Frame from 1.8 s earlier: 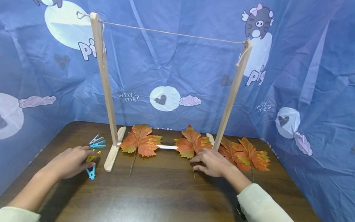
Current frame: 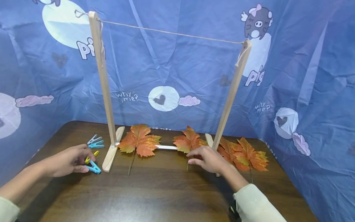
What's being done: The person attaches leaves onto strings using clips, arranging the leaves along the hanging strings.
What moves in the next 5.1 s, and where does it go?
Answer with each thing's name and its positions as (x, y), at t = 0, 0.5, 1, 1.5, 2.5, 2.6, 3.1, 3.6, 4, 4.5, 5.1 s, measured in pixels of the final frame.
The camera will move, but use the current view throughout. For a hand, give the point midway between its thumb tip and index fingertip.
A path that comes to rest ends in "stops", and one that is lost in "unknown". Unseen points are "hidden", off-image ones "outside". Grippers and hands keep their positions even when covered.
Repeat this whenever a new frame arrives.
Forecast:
orange maple leaf: (190, 141) (192, 129) (196, 125) (187, 124) (197, 125) (199, 124) (204, 116) (207, 110) (208, 105) (207, 102) (206, 100)
blue clothespin: (94, 167) (97, 164) (101, 157) (116, 145) (148, 99) (152, 95) (168, 71) (183, 51) (196, 30) (217, 23) (219, 28)
left hand: (96, 164) (100, 160) (105, 152) (120, 142) (152, 100) (156, 96) (172, 72) (186, 50) (200, 29) (220, 21) (223, 23)
right hand: (186, 156) (184, 143) (188, 129) (192, 116) (199, 99) (200, 97) (204, 86) (208, 76) (209, 71) stops

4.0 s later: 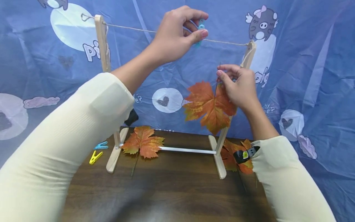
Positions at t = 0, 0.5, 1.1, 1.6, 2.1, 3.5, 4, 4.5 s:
orange maple leaf: (211, 107) (211, 104) (210, 102) (208, 100) (212, 98) (211, 91) stops
blue clothespin: (200, 31) (221, 25) (223, 30) (224, 39) (224, 46) stops
left hand: (204, 31) (223, 23) (227, 24) (227, 33) (226, 39) (215, 34) (193, 39) (170, 59)
right hand: (213, 72) (214, 69) (213, 70) (213, 67) (216, 63) (217, 64) (211, 71) (191, 90)

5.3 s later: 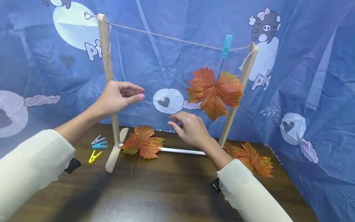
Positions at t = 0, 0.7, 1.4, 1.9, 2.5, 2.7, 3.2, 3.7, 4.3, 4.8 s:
orange maple leaf: (143, 142) (143, 142) (143, 142) (143, 142) (144, 140) (143, 140) (145, 138) (148, 134) (155, 126) (159, 133)
yellow clothespin: (95, 157) (95, 157) (95, 157) (95, 157) (94, 155) (95, 155) (95, 155) (97, 153) (102, 149) (109, 144)
left hand: (145, 96) (120, 134) (108, 148) (105, 149) (104, 151) (103, 151) (104, 151) (105, 148) (108, 145) (113, 141)
right hand: (167, 121) (152, 145) (140, 155) (134, 158) (134, 159) (135, 158) (136, 157) (140, 151) (144, 139) (154, 126)

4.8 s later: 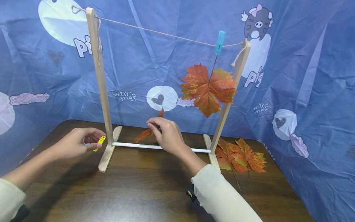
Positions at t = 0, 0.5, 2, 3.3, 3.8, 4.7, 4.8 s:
orange maple leaf: (149, 129) (150, 135) (176, 120) (184, 104) (182, 97) stops
yellow clothespin: (100, 143) (107, 131) (131, 99) (155, 37) (177, 26) (194, 30) (193, 32)
left hand: (106, 140) (113, 130) (135, 99) (157, 34) (180, 24) (194, 28) (193, 29)
right hand: (147, 124) (154, 118) (178, 99) (186, 81) (186, 73) stops

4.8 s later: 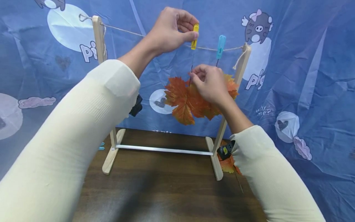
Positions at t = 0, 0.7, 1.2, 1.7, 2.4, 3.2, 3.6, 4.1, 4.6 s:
orange maple leaf: (185, 99) (185, 100) (185, 100) (185, 95) (186, 93) stops
yellow clothespin: (195, 37) (196, 35) (194, 42) (194, 45) (194, 47) stops
left hand: (195, 34) (195, 31) (194, 38) (194, 41) (194, 44) (193, 41) (190, 34) (173, 50) (154, 78)
right hand: (188, 77) (187, 77) (188, 75) (189, 72) (189, 67) (190, 67) (197, 67) (211, 79) (231, 93)

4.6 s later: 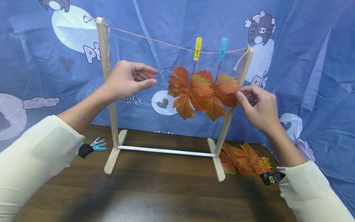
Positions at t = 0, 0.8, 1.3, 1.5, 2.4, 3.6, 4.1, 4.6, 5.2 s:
orange maple leaf: (255, 160) (255, 160) (255, 160) (255, 160) (249, 160) (241, 154) (233, 147) (229, 145) (234, 137)
left hand: (156, 79) (127, 120) (109, 135) (106, 138) (101, 143) (102, 145) (103, 146) (104, 145) (108, 146)
right hand: (233, 94) (237, 127) (239, 146) (241, 152) (244, 175) (238, 168) (233, 166) (224, 165) (220, 159)

